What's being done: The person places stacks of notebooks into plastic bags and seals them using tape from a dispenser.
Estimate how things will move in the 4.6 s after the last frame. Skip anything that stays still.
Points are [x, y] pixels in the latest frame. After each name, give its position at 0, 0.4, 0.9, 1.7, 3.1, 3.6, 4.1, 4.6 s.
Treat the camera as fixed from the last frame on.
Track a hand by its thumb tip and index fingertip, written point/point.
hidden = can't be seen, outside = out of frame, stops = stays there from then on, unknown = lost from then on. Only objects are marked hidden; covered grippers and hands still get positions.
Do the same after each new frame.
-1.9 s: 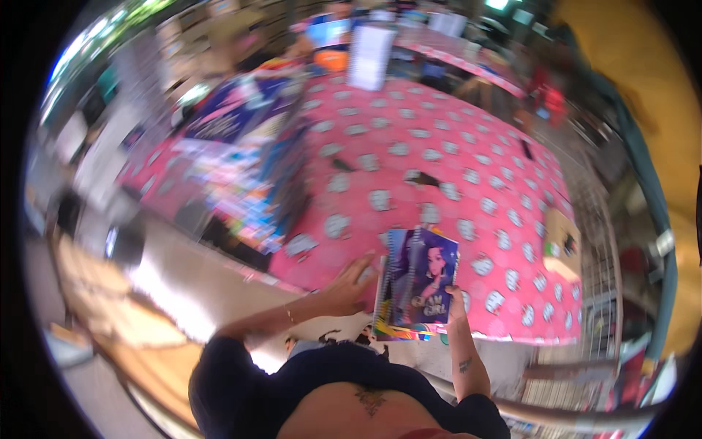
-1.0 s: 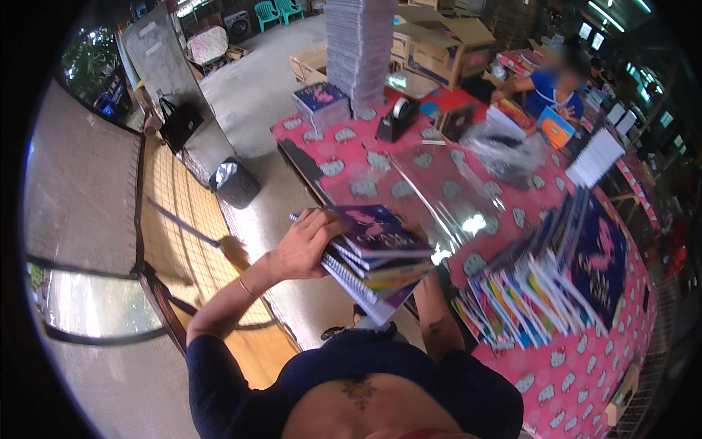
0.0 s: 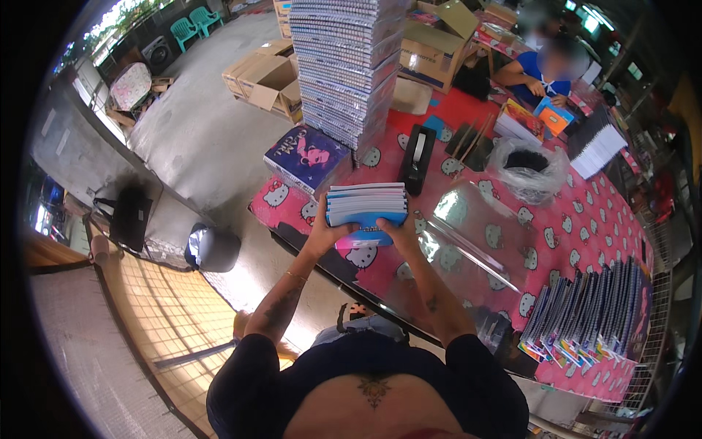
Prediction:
stack of Glam Girl spiral notebooks: [366, 212] [368, 209] [371, 211] [425, 216] [480, 255] stops
clear plastic wrapping sheet: [461, 252] [461, 252] [461, 252] [461, 252] [476, 262] [484, 246] stops
left hand: [356, 231]/[342, 193] [355, 228]/[350, 194] [358, 212]/[341, 155] [402, 223]/[398, 192] [415, 278]/[414, 270] [457, 202]/[457, 200] [495, 214]/[496, 209] [497, 212]/[503, 209]
right hand: [376, 225]/[399, 189] [371, 227]/[396, 198] [373, 229]/[397, 199] [476, 282]/[501, 262] [465, 322]/[468, 314] [448, 282]/[467, 261] [442, 289]/[462, 263] [448, 289]/[464, 263]

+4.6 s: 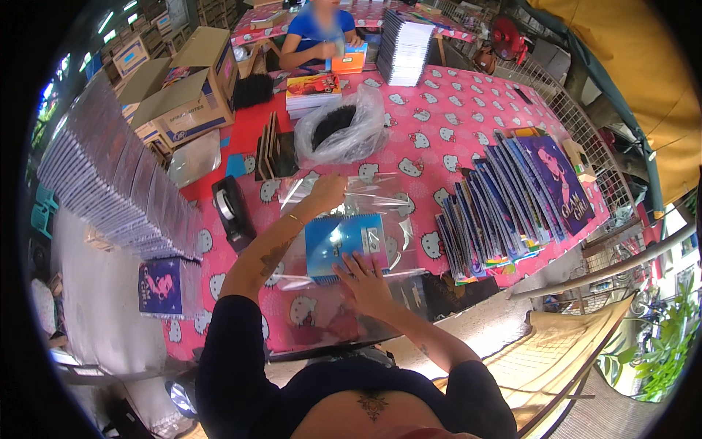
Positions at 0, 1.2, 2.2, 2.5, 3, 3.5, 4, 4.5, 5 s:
stack of Glam Girl spiral notebooks: [344, 246] [347, 241] [344, 243] [340, 241] [336, 237] [321, 261] [322, 264] [332, 250] [333, 250]
clear plastic wrapping sheet: [349, 233] [346, 234] [344, 237] [341, 235] [336, 229] [318, 257] [318, 254] [323, 235] [330, 236]
left hand: [338, 192]/[341, 185] [311, 259]/[303, 245] [353, 245]/[337, 250] [351, 265]/[335, 261] [296, 250]/[293, 234] [229, 224]/[230, 225] [262, 235]/[261, 229] [292, 224]/[296, 215] [341, 217]/[336, 186]
right hand: [345, 295]/[336, 266] [363, 276]/[363, 249] [358, 280]/[360, 252] [354, 255]/[355, 236] [386, 193]/[372, 205] [313, 257]/[307, 236] [312, 260]/[306, 233] [347, 234]/[338, 206] [353, 256]/[336, 233]

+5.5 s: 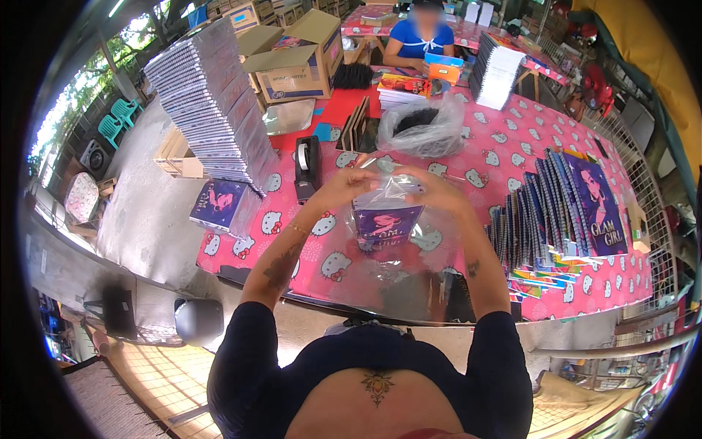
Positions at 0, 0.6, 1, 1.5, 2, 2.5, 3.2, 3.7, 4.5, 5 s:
stack of Glam Girl spiral notebooks: [385, 216] [387, 215] [386, 211] [389, 213] [393, 218] [391, 224] [377, 226] [385, 223] [388, 228] [388, 233]
clear plastic wrapping sheet: [386, 204] [387, 203] [386, 202] [391, 205] [397, 212] [396, 211] [384, 214] [392, 206] [392, 213] [392, 221]
left hand: [374, 197]/[381, 176] [378, 188]/[373, 162] [305, 174]/[305, 177] [379, 175]/[375, 173] [400, 211]/[398, 187] [365, 200]/[362, 182] [301, 193]/[299, 191] [362, 183]/[367, 178] [385, 203]/[392, 190] [387, 209]/[387, 184]
right hand: [400, 195]/[395, 170] [401, 189]/[402, 176] [401, 183]/[401, 178] [403, 187]/[403, 177] [336, 258]/[325, 246] [416, 219]/[422, 202] [360, 208]/[365, 191] [416, 214]/[428, 184] [406, 211]/[410, 176] [403, 214]/[406, 197]

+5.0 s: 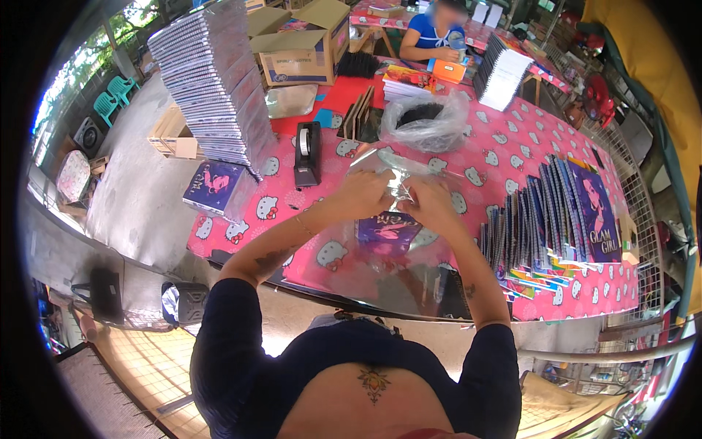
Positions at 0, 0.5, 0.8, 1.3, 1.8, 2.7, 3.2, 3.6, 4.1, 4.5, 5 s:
stack of Glam Girl spiral notebooks: [387, 225] [389, 218] [392, 218] [393, 217] [389, 216] [213, 180] stops
stack of Glam Girl spiral notebooks: [592, 211] [592, 211] [592, 211] [592, 211] [592, 211] [592, 211] [587, 215] [596, 204] [459, 240] [256, 227] [253, 226]
clear plastic wrapping sheet: [391, 213] [389, 207] [393, 208] [394, 208] [391, 206] [221, 187] stops
left hand: [387, 200]/[389, 175] [304, 162]/[302, 164] [304, 165]/[302, 165] [307, 167]/[301, 166] [372, 189]/[380, 177] [167, 175]/[151, 201] [546, 211]/[587, 205] [534, 194]/[578, 185] [392, 217]/[388, 166] [255, 252]/[248, 233] [253, 249]/[240, 221]
right hand: [404, 207]/[407, 190] [406, 193]/[407, 185] [410, 194]/[410, 186] [409, 195]/[409, 185] [412, 203]/[427, 173] [545, 280]/[568, 215] [605, 207]/[594, 216] [610, 197]/[602, 191] [580, 210]/[528, 146] [273, 242]/[281, 205] [263, 241]/[273, 197]

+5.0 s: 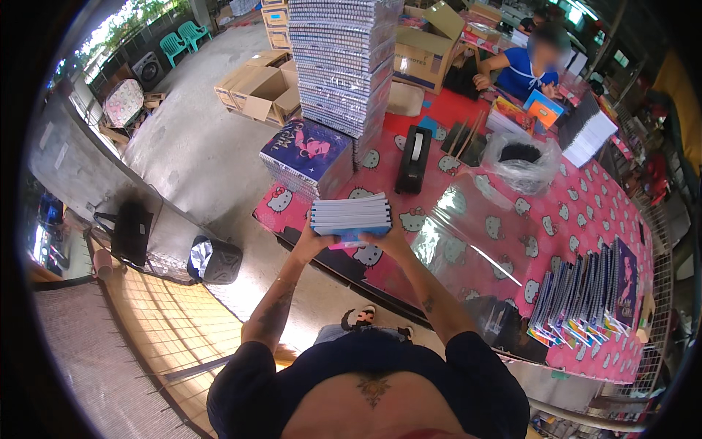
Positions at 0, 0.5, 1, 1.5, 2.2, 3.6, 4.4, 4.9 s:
stack of Glam Girl spiral notebooks: [350, 218] [349, 213] [436, 229] [478, 248] stops
clear plastic wrapping sheet: [466, 247] [466, 247] [466, 247] [466, 247] [471, 254] [480, 243] [480, 242] [475, 246]
left hand: [337, 241]/[329, 207] [375, 236]/[375, 185] [420, 218]/[410, 205] [472, 234]/[453, 223] [415, 281]/[418, 278] [492, 210]/[492, 205] [498, 220]/[500, 216] [477, 255]/[482, 248]
right hand: [359, 237]/[378, 194] [358, 236]/[371, 204] [462, 249]/[467, 232] [496, 263]/[498, 264] [475, 311]/[477, 309] [450, 278]/[467, 256] [454, 277]/[470, 255] [468, 269]/[485, 253]

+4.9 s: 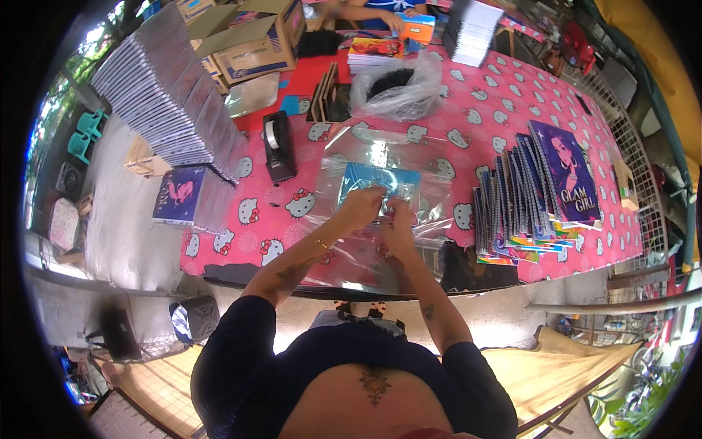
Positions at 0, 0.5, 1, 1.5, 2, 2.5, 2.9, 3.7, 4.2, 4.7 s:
stack of Glam Girl spiral notebooks: [378, 192] [376, 193] [377, 194] [376, 192] [372, 195] [380, 194] [369, 190] [364, 189] [372, 189] [373, 185]
clear plastic wrapping sheet: [381, 194] [374, 191] [375, 193] [381, 193] [375, 195] [388, 187] [367, 184] [351, 174] [369, 174] [372, 170]
left hand: [379, 205]/[383, 194] [301, 204]/[286, 192] [271, 172]/[272, 175] [387, 200]/[370, 198] [360, 292]/[355, 273] [345, 202]/[345, 182] [268, 158]/[260, 152] [341, 148]/[349, 134] [388, 162]/[389, 155] [349, 162]/[351, 141]
right hand: [375, 224]/[387, 199] [385, 227]/[390, 203] [385, 226]/[389, 202] [382, 232]/[389, 210] [390, 187]/[391, 178] [420, 139]/[413, 153] [390, 208]/[387, 179] [338, 184]/[341, 150] [392, 205]/[379, 179] [383, 145]/[379, 136]

